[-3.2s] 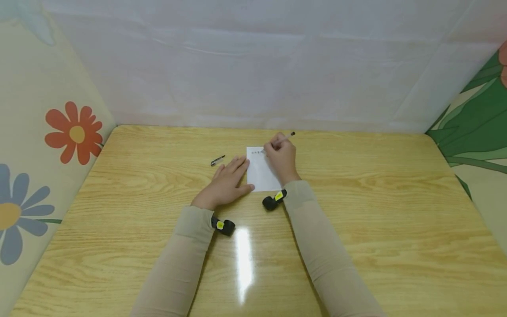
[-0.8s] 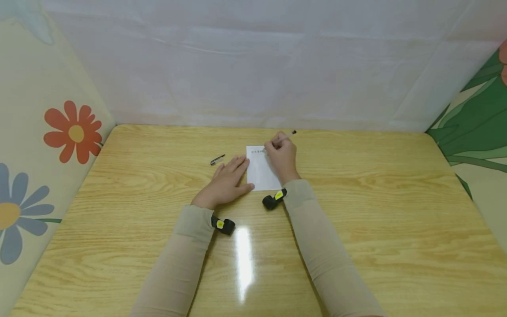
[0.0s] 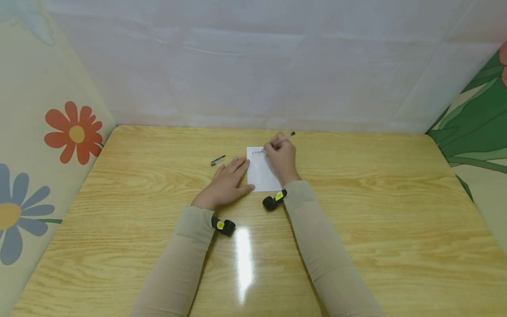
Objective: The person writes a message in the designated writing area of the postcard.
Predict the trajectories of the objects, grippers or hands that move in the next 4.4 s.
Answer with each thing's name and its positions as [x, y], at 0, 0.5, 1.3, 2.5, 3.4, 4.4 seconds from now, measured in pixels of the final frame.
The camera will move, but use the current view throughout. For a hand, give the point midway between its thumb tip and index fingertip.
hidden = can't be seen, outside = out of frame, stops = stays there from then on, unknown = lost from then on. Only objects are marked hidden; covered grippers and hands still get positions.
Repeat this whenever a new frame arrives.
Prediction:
clear pen with black end: [277, 143] [277, 143] [278, 142] [293, 149] [297, 150] [298, 149]
right hand: [252, 146] [253, 146] [254, 147] [264, 151] stops

